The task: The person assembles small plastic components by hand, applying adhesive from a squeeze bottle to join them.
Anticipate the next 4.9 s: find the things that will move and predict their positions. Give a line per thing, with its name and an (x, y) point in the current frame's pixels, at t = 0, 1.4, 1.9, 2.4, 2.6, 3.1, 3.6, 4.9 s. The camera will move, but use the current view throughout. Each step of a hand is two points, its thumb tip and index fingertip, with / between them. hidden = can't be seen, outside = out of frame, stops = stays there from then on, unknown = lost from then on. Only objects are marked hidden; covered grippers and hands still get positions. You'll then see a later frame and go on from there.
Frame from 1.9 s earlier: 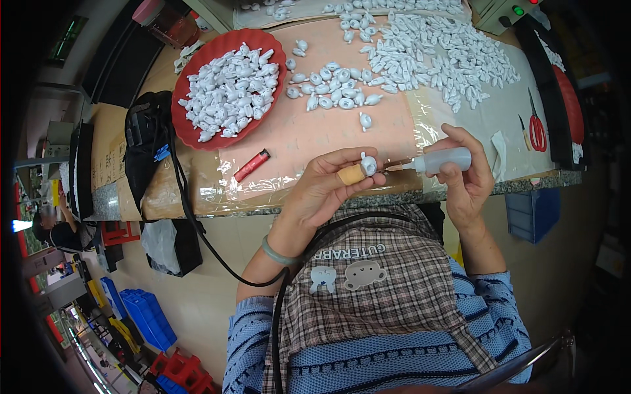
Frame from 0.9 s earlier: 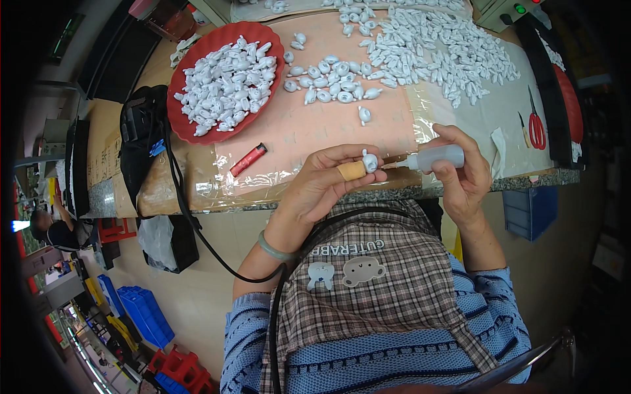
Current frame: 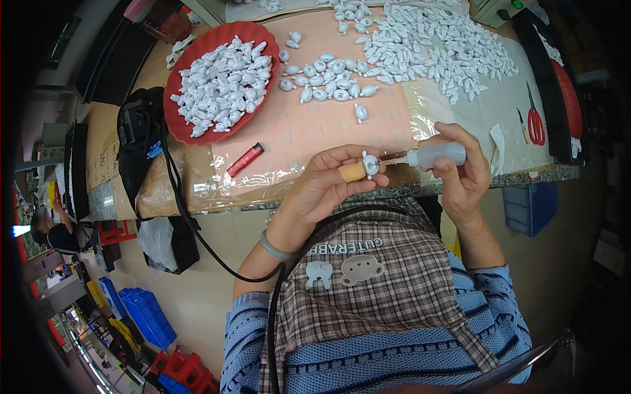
translucent glue squeeze bottle: hidden (433, 160) (428, 166) (437, 146) (440, 141) (480, 106) (457, 96) (442, 142)
white rounded plastic body piece: (371, 164) (367, 165) (362, 159) (360, 157) (356, 158) (358, 156) (355, 157) (366, 162)
left hand: (358, 165)/(375, 152) (357, 165)/(370, 156) (354, 160)/(362, 148) (355, 160)/(364, 148) (350, 158)/(358, 148) (352, 157)/(360, 147) (349, 158)/(358, 147) (353, 160)/(365, 145)

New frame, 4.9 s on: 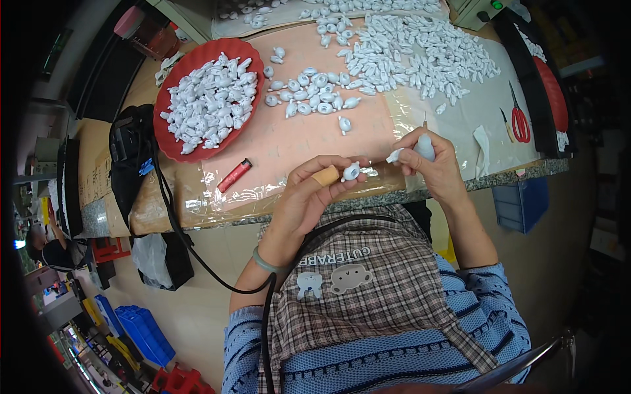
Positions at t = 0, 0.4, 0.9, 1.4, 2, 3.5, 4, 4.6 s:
translucent glue squeeze bottle: (425, 148) (411, 169) (412, 171) (408, 178) (415, 181) hidden (417, 196) (422, 168)
white rounded plastic body piece: (351, 172) (354, 175) (355, 174) (358, 172) (357, 172) (350, 176) (339, 183) (349, 180)
small white tapered plastic piece: (393, 157) (378, 170) (380, 170) (375, 175) (380, 171) hidden (382, 185) (392, 157)
left hand: (338, 171)/(349, 156) (343, 174)/(353, 156) (345, 173)/(353, 158) (354, 177)/(357, 156) (353, 180)/(353, 160) (346, 180)/(342, 152) (332, 185)/(331, 148) (339, 181)/(338, 150)
right hand: (399, 153)/(399, 147) (383, 175)/(382, 165) (383, 175)/(384, 165) (379, 181)/(381, 168) (385, 177)/(385, 166) unknown

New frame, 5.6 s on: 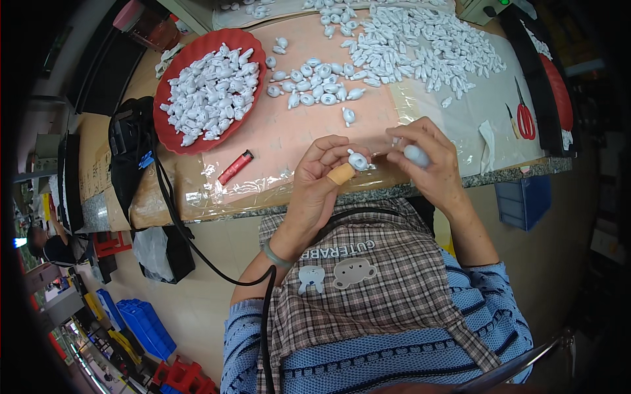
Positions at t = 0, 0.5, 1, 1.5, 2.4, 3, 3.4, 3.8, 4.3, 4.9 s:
translucent glue squeeze bottle: (416, 156) (387, 178) (433, 146) (438, 120) hidden (441, 117) (429, 139) (439, 152) (416, 176) (403, 184)
white rounded plastic body piece: (358, 162) (368, 164) (408, 144) (417, 110) hidden hidden hidden hidden hidden hidden
white rounded plastic body piece: (348, 116) (348, 116) (348, 116) (348, 116) (348, 116) (348, 116) (348, 116) (353, 122) (370, 170) (379, 176)
left hand: (350, 166)/(347, 141) (359, 167)/(357, 142) (336, 163)/(333, 130) (331, 152)/(335, 131) (332, 156)/(339, 143) (330, 152)/(336, 139) (329, 124)/(344, 110) (349, 126)/(354, 114) (373, 181)/(374, 159) (365, 186)/(365, 166)
right hand: (397, 153)/(397, 130) (380, 180)/(368, 156) (410, 156)/(401, 137) (434, 113)/(410, 104) unknown

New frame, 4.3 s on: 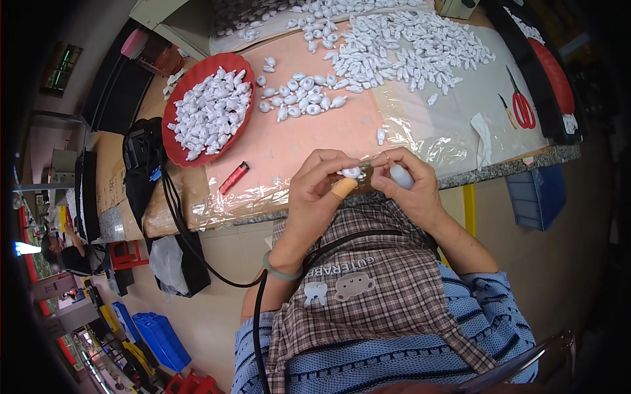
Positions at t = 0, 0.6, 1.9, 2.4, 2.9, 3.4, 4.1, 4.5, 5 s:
translucent glue squeeze bottle: (400, 176) (388, 185) (414, 169) (414, 181) (411, 184) (412, 183) (411, 190) (407, 194) (406, 193)
white rounded plastic body piece: (351, 172) (363, 179) (347, 193) (351, 193) (352, 194) (355, 198) (353, 196) (349, 190) (351, 189)
left hand: (356, 183)/(355, 162) (350, 190)/(348, 170) (336, 195)/(351, 179) (340, 195)/(355, 179) (340, 196)/(355, 180) (343, 197)/(360, 183) (344, 196)/(355, 184) (343, 192)/(351, 180) (343, 192)/(352, 177)
right hand: (375, 179)/(376, 164) (366, 186)/(365, 168) (401, 180)/(408, 147) (417, 184)/(416, 145) (415, 187)/(412, 148) (416, 185)/(413, 149) (411, 198)/(416, 158) (401, 205)/(411, 167) (403, 204)/(410, 164)

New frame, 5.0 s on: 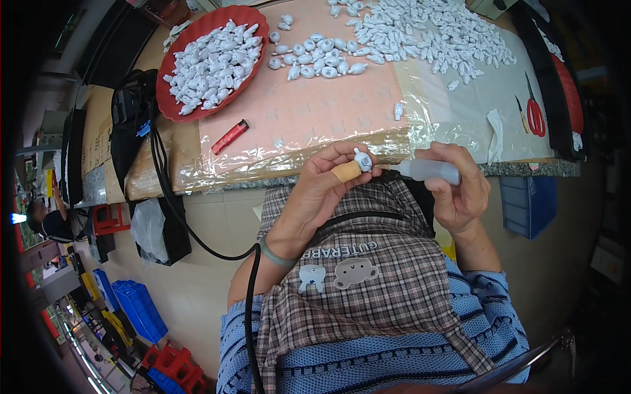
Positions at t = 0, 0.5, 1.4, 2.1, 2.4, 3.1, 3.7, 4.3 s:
translucent glue squeeze bottle: (430, 171) (442, 158) (415, 109) (420, 157) (416, 163) (412, 180) (414, 196) (412, 202)
white rounded plastic body piece: (363, 161) (364, 162) (361, 161) (366, 161) (367, 162) (367, 173) (370, 184) (372, 189)
small white tapered plastic piece: (398, 111) (398, 111) (398, 110) (382, 157) (381, 161) (378, 171) (384, 184) (384, 188)
left hand: (355, 162)/(365, 148) (357, 161)/(368, 150) (353, 161)/(363, 149) (362, 169)/(364, 149) (366, 173)/(366, 152) (368, 183)/(368, 163) (370, 192)/(372, 175) (370, 197)/(373, 182)
right hand: (426, 182)/(436, 141) (436, 162)/(446, 130) (404, 113)/(405, 99) (390, 161)/(398, 151) (389, 166)/(397, 155) (382, 177)/(390, 167) (383, 187)/(388, 176) (382, 188)/(390, 181)

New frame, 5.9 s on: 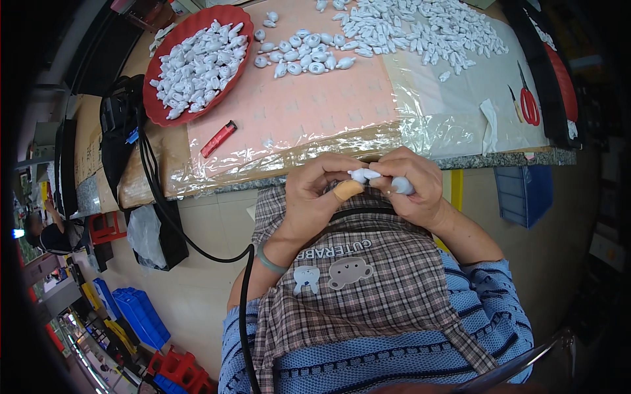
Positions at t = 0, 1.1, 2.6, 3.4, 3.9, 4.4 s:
white rounded plastic body piece: (359, 175) (347, 169) (366, 191) stops
small white tapered plastic piece: (372, 174) (350, 159) (378, 188) stops
left hand: (358, 186)/(357, 166) (328, 157)/(355, 150) (360, 182)/(371, 177) stops

